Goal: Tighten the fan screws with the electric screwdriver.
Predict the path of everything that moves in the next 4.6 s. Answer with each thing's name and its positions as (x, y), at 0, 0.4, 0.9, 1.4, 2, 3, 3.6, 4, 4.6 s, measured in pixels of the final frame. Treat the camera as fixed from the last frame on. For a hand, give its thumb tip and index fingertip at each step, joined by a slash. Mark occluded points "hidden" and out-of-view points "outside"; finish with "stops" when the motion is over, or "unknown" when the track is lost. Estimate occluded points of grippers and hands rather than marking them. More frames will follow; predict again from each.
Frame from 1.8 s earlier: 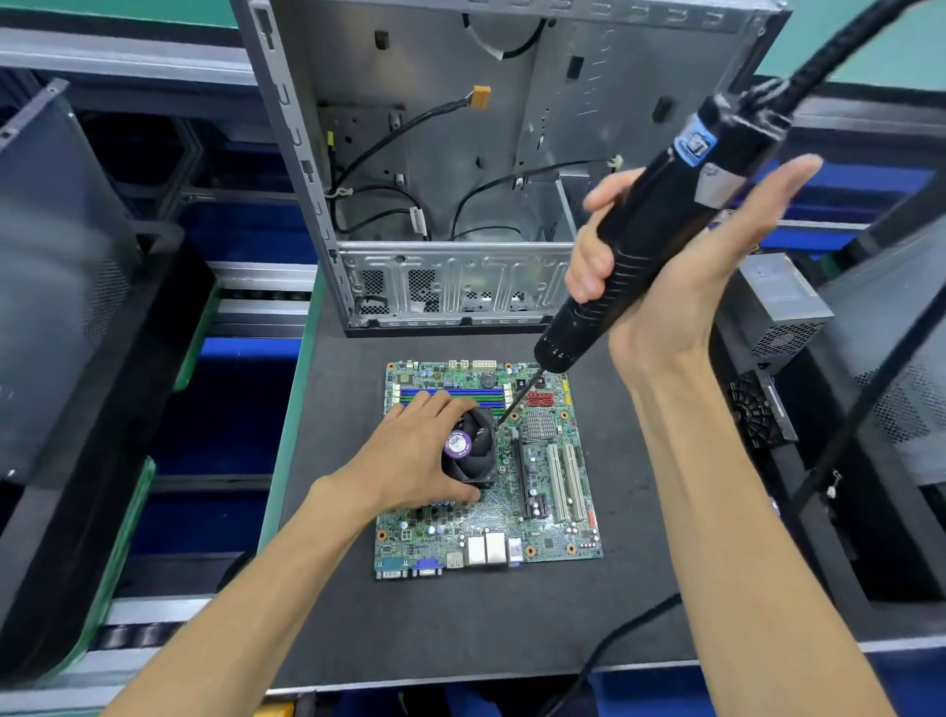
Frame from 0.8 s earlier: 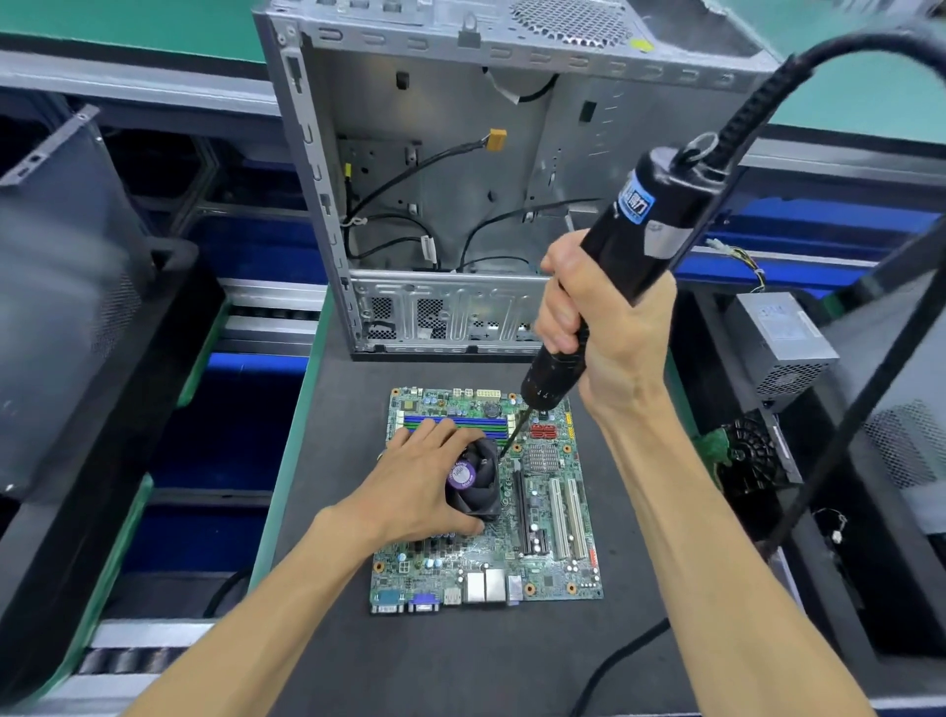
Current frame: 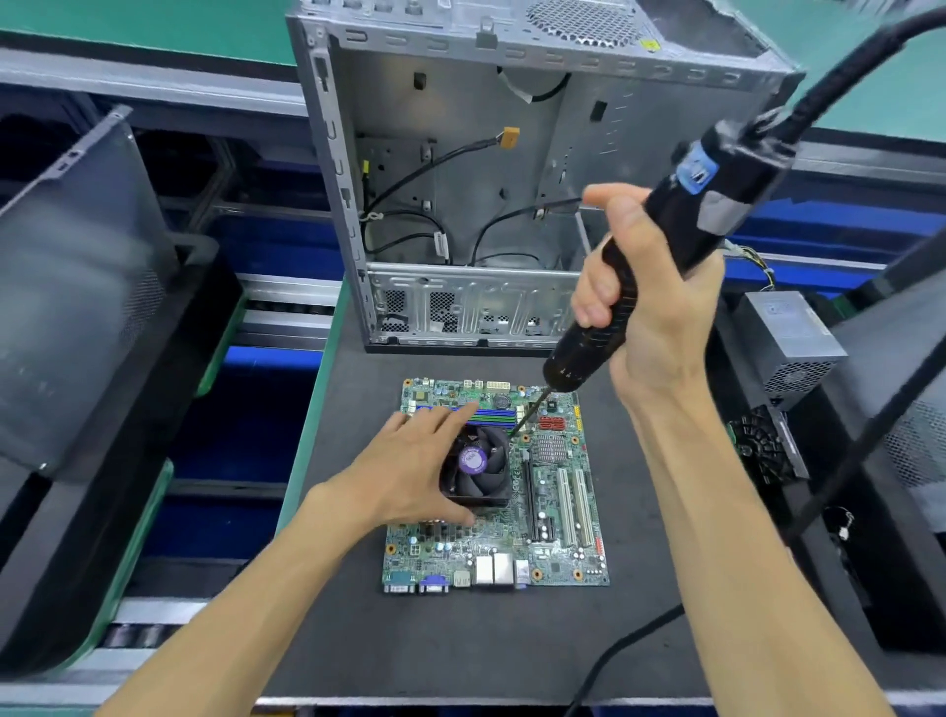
black electric screwdriver: (673, 237) (578, 240) (523, 277) (460, 302) (428, 313) (495, 214) (485, 235) (479, 241) (426, 247)
left hand: (477, 522)/(472, 399) (424, 509)/(414, 471) (421, 497)/(419, 486) (441, 531)/(416, 429) (452, 510)/(433, 429) (413, 454)/(423, 438) (418, 458)/(418, 456) (419, 460)/(421, 464) (413, 473)/(422, 465)
right hand: (607, 201)/(580, 203) (506, 213)/(494, 263) (443, 260)/(451, 302) (371, 321)/(397, 347) (325, 334)/(360, 361) (422, 197)/(431, 239) (404, 223)/(420, 262) (399, 231)/(419, 270) (337, 261)/(377, 293)

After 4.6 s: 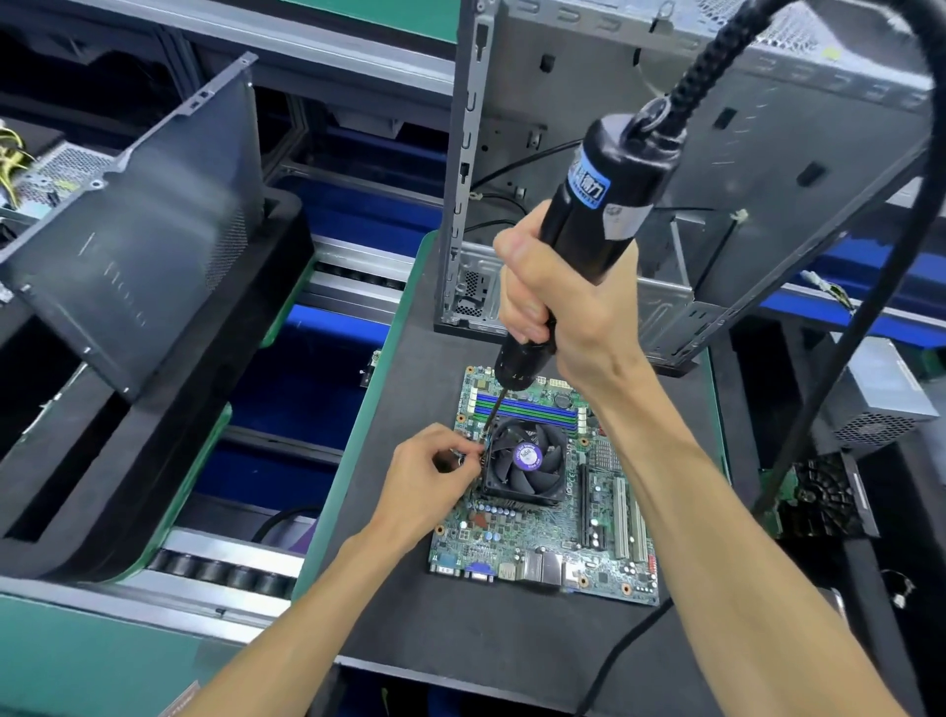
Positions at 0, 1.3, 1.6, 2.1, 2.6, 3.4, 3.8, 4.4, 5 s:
black electric screwdriver: (588, 237) (877, 258) outside (914, 370) (897, 374) (830, 372) (854, 390) (897, 370) (808, 359)
left hand: (474, 459)/(486, 453) (584, 507)/(572, 435) (579, 521)/(572, 436) (572, 511)/(569, 437) (572, 510)/(570, 436) (575, 528)/(570, 436) (575, 533)/(571, 438) (542, 533)/(538, 427) (485, 503)/(486, 468)
right hand: (492, 237)/(524, 276) (777, 226)/(766, 273) (833, 311)/(813, 354) (809, 326)/(798, 368) (790, 336)/(782, 375) (707, 354)/(720, 389) (725, 361)/(755, 406) (799, 323)/(787, 348) (704, 311)/(687, 352)

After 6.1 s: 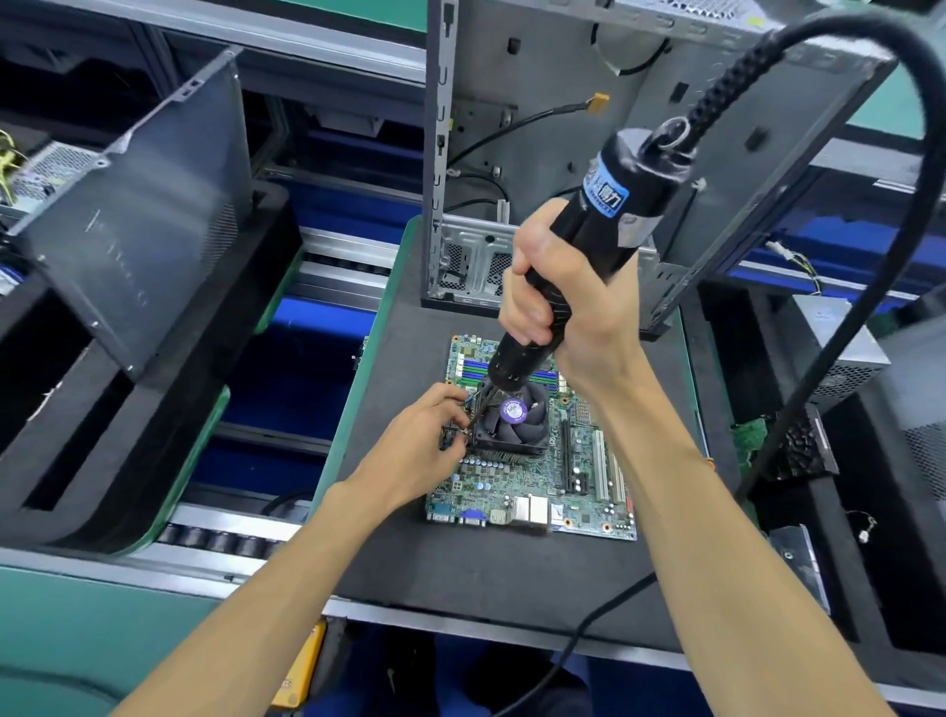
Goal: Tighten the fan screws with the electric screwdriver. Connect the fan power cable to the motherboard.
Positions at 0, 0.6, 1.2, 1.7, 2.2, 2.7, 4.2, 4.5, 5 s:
black electric screwdriver: (587, 244) (485, 193) (552, 189) (937, 384) outside outside outside outside outside
left hand: (458, 437)/(464, 432) (451, 438)/(460, 434) (442, 434)/(469, 407) (473, 423)/(483, 463) (564, 516)/(586, 540) (424, 586)/(408, 573) outside outside (228, 588)/(247, 572)
right hand: (510, 236)/(519, 271) (417, 193)/(464, 261) (481, 178)/(476, 200) (732, 245)/(709, 286) (731, 679)/(706, 598) outside outside outside (270, 592)/(269, 567)

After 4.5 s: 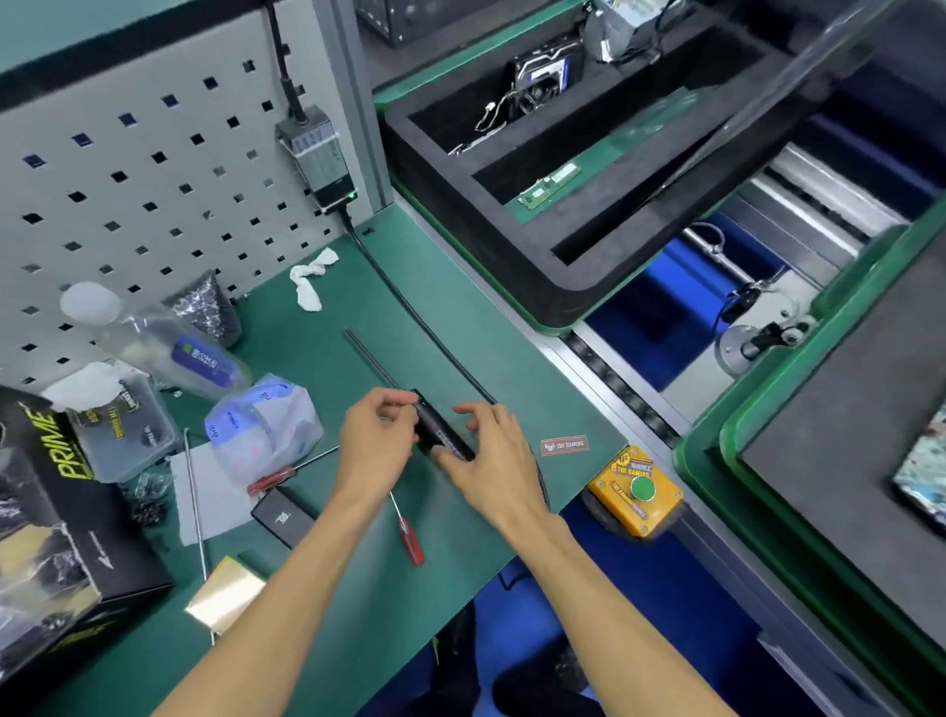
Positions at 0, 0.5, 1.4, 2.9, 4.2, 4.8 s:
black electric screwdriver: (443, 435) (530, 471) hidden hidden hidden hidden
left hand: (402, 413)/(417, 400) (749, 417)/(778, 416) (943, 423)/(944, 412) outside outside outside
right hand: (435, 447)/(455, 408) (838, 449)/(849, 428) outside outside stops

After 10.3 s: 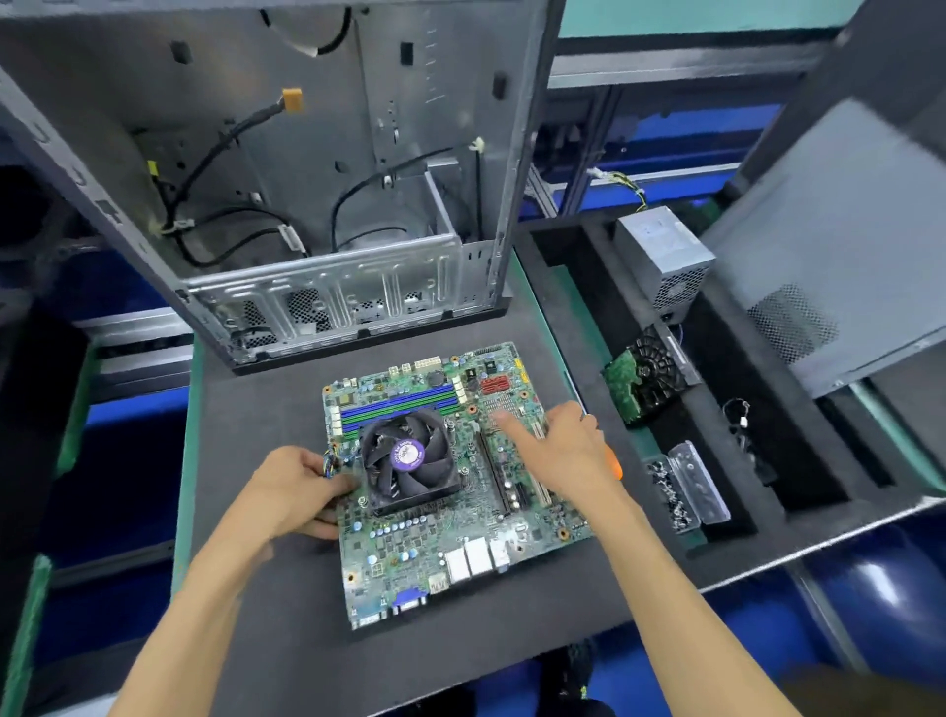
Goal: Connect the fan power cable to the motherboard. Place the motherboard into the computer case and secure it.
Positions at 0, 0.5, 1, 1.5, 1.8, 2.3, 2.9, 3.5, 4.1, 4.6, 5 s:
green motherboard with black fan: (451, 476) (652, 473) (755, 507) (714, 495) (707, 495) (760, 435) stops
open metal computer case: (325, 170) (325, 170) (325, 170) (325, 170) (325, 170) (325, 170) (325, 170) (348, 173) (344, 196) (335, 190) (376, 335)
left hand: (353, 485)/(343, 493) (600, 470)/(589, 479) (746, 508)/(729, 501) (701, 493)/(699, 486) (719, 495)/(694, 485) (652, 433)/(648, 422) (243, 290)/(215, 292) (173, 247)/(152, 225) (155, 291)/(148, 290) outside (96, 311)/(106, 323)
right hand: (497, 410)/(552, 417) (747, 410)/(778, 419) (860, 449)/(890, 460) (834, 440)/(854, 451) (835, 440)/(857, 449) (783, 361)/(785, 358) (482, 240)/(511, 223) (494, 191)/(505, 177) (509, 211)/(521, 213) (540, 229)/(561, 248) (548, 253)/(583, 285)

